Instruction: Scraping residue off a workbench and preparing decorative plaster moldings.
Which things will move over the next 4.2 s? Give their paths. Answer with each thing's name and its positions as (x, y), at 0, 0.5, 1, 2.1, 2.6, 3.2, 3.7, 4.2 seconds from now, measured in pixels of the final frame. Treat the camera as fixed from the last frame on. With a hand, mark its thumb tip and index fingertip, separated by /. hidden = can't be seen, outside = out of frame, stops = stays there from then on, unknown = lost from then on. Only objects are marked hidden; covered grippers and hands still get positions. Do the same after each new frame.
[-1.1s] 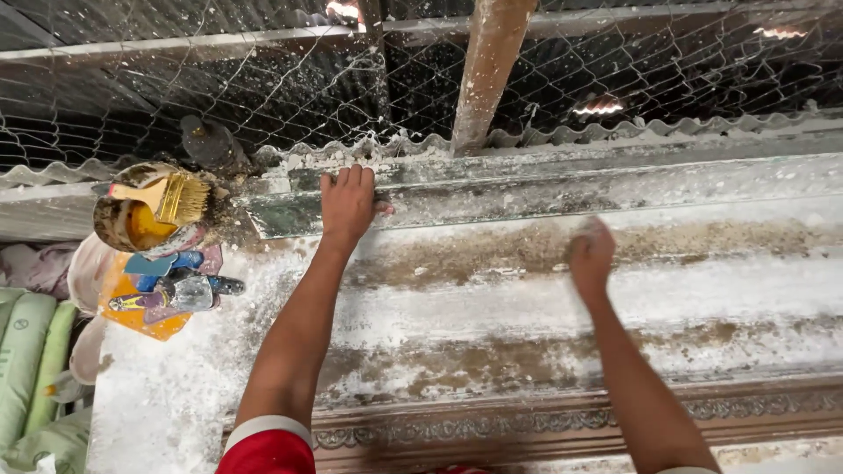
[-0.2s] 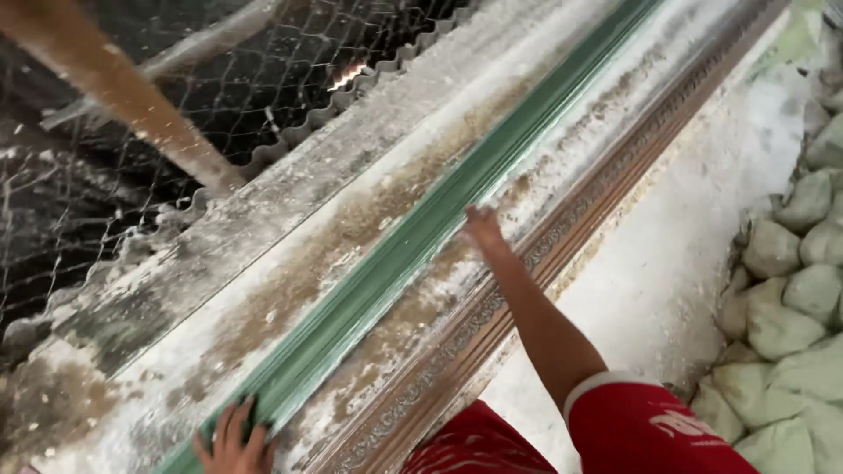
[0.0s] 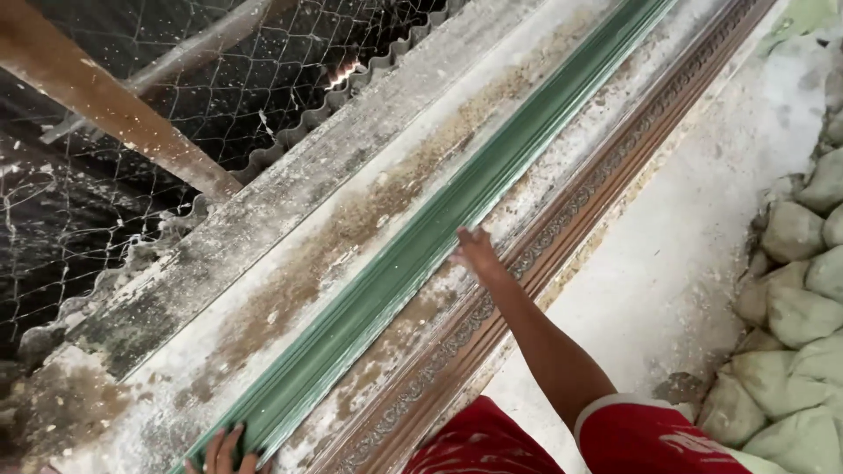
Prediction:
long green molding mold: (445, 221) (441, 216) (439, 219) (380, 285) (384, 283) (376, 288) (369, 289) (342, 320)
left hand: (271, 455)/(250, 461) (298, 389)/(288, 390) (294, 406)/(291, 399) (323, 395)/(290, 355) (323, 401)/(291, 359) (323, 407)/(290, 364) outside outside
right hand: (461, 225)/(476, 226) (481, 195)/(480, 201) (478, 203)/(475, 211) (429, 243)/(435, 208) (362, 366)/(313, 317) (358, 366)/(312, 318) (351, 367)/(309, 320) (348, 367)/(305, 322)

